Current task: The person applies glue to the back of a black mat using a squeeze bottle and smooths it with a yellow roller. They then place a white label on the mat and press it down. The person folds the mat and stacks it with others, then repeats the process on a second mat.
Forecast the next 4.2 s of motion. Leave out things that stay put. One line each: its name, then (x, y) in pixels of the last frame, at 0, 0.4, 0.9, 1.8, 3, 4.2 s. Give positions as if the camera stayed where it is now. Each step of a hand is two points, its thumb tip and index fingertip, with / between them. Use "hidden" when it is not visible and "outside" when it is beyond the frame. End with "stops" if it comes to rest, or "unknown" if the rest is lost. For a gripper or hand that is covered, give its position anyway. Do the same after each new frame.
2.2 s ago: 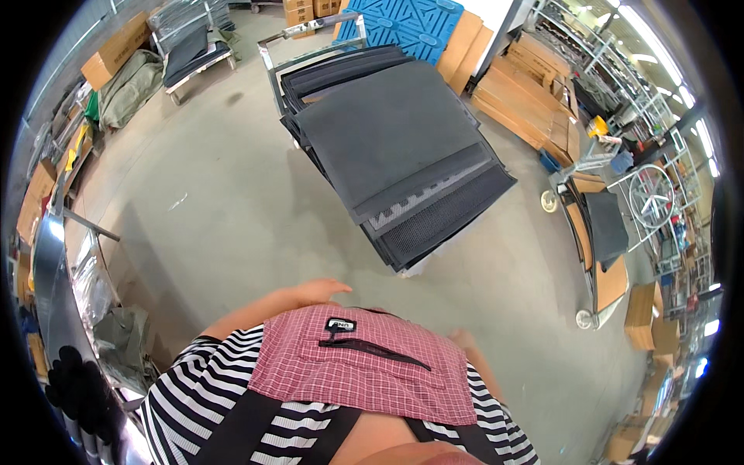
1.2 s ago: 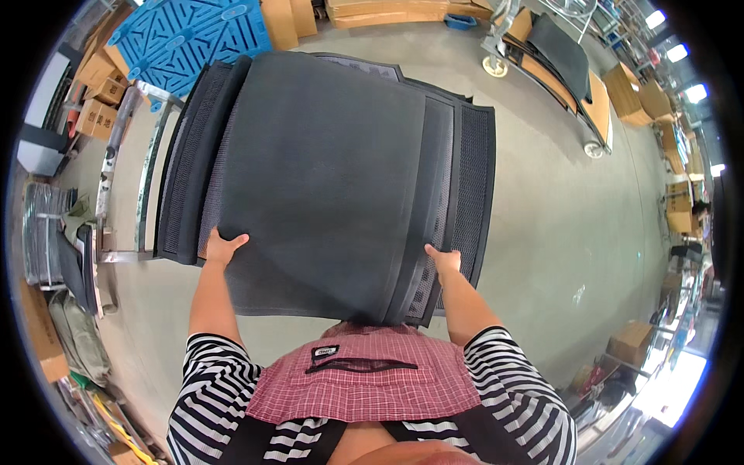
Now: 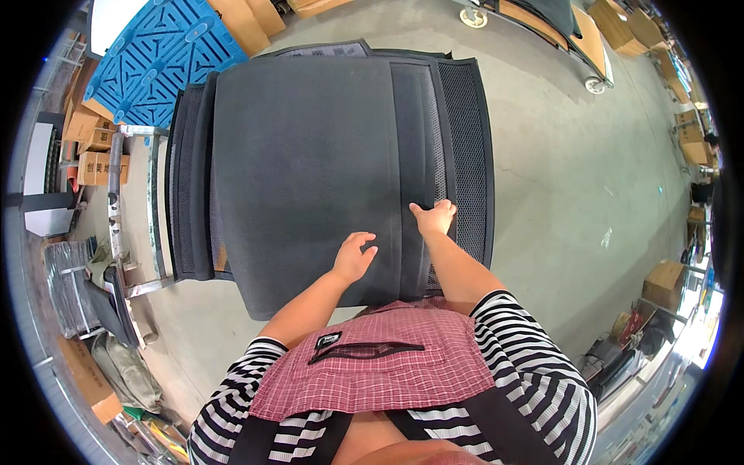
bundle of folded black mats: (325, 184) (324, 184) (250, 187) (219, 191) (301, 171) (312, 198)
left hand: (376, 250)/(373, 236) (406, 245)/(357, 205) (106, 274)/(97, 274) (92, 269)/(90, 268) (261, 224)/(244, 215) (269, 293)/(262, 284)
right hand: (412, 208)/(438, 204) (385, 210)/(389, 199) (400, 185)/(397, 167) (404, 148)/(408, 145) (430, 181)/(421, 195) (431, 221)/(442, 209)

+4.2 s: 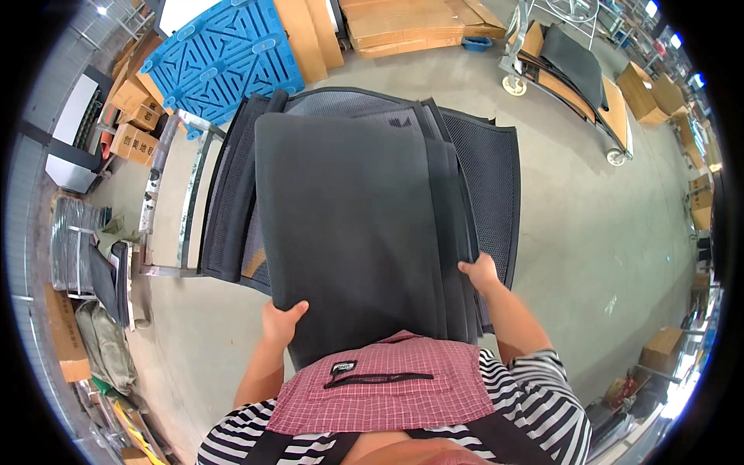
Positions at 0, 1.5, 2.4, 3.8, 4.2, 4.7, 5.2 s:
bundle of folded black mats: (363, 227) (626, 429) hidden (639, 439) (647, 435) stops
left hand: (304, 305)/(297, 296) (608, 416)/(616, 403) unknown
right hand: (459, 266)/(468, 258) outside outside outside (622, 459)/(614, 464) (633, 451)/(630, 458) unknown

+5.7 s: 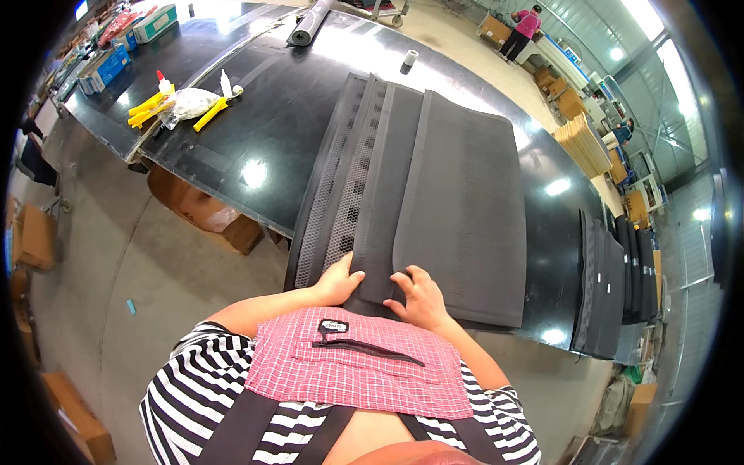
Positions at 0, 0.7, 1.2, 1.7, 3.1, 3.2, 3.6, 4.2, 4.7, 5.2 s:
bundle of folded black mats: (416, 203) (417, 206) (410, 205) (408, 205) (401, 180) stops
left hand: (366, 269)/(364, 250) (361, 264)/(347, 259) (356, 266)/(346, 257) (309, 245)/(288, 230) (208, 161)/(207, 157) (193, 139)/(192, 141) (185, 115)/(186, 117) (182, 119)/(180, 119) (181, 125)/(181, 123) (190, 119)/(189, 115)
right hand: (387, 301)/(396, 274) (426, 305)/(421, 287) (391, 313)/(386, 289) (465, 284)/(479, 266) (467, 238)/(481, 234) (412, 223)/(422, 213) (351, 219)/(355, 212) (349, 218)/(349, 212) (351, 220)/(351, 214) (338, 209)/(338, 205)

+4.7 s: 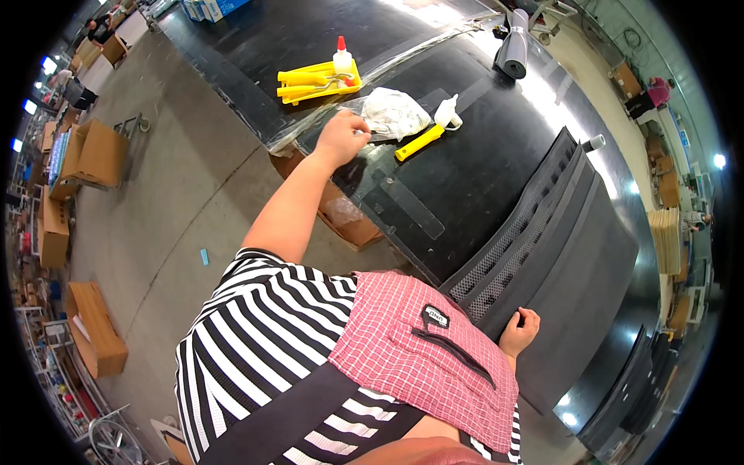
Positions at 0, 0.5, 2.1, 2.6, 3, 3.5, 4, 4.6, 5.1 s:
clear plastic bag of white labels: (391, 114) (372, 106) (382, 111) (377, 110) (380, 110) (385, 116) stops
small white label: hidden hidden hidden hidden hidden (343, 124) (427, 209) (433, 219) (429, 220)
left hand: (366, 131)/(365, 127) (362, 111)/(359, 102) (365, 114)/(367, 104) (368, 106)/(372, 103) (363, 116)/(362, 112) (350, 130)/(346, 123) (430, 210)/(426, 209) (433, 223)/(429, 220) (432, 223)/(429, 219)

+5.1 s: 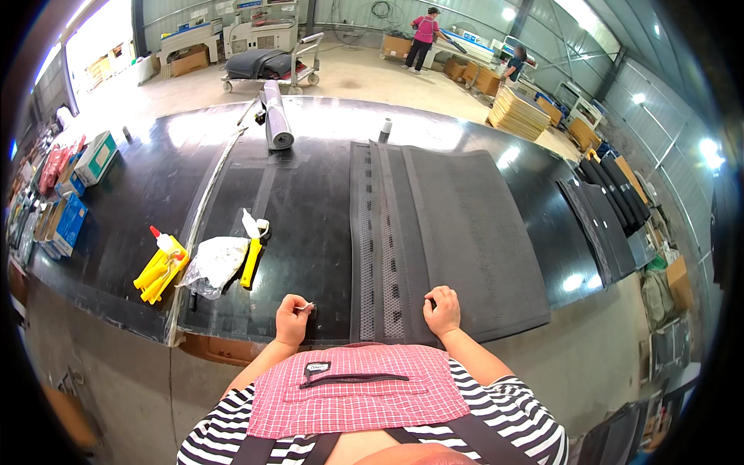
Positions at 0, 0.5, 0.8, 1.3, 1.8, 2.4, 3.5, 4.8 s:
white glue squeeze bottle: (250, 224) (250, 224) (250, 224) (246, 226) (374, 205) (445, 220) (426, 209) (423, 213)
right hand: (429, 301)/(430, 299) (430, 300)/(430, 297) (388, 289)/(386, 283) (244, 237)/(252, 227) (373, 212)/(370, 209) (444, 222)/(446, 219) (418, 208)/(417, 211) (415, 213)/(415, 217)

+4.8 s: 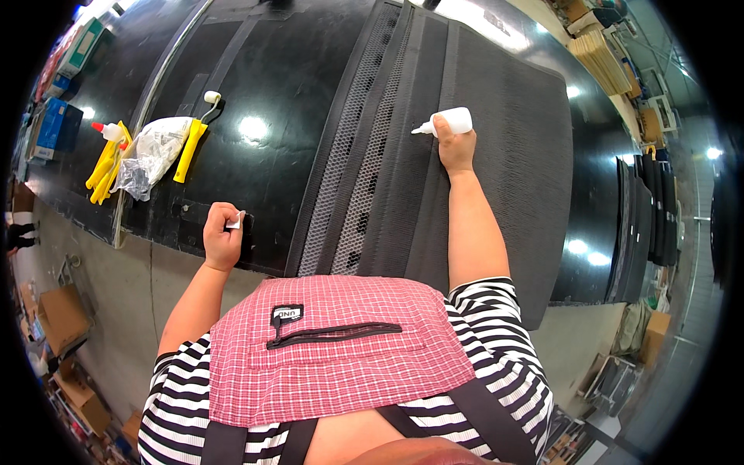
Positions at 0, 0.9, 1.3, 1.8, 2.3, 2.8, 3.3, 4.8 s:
white glue squeeze bottle: (448, 122) (458, 118) (457, 121) (456, 126) (454, 128) (455, 115) (456, 120) (435, 111)

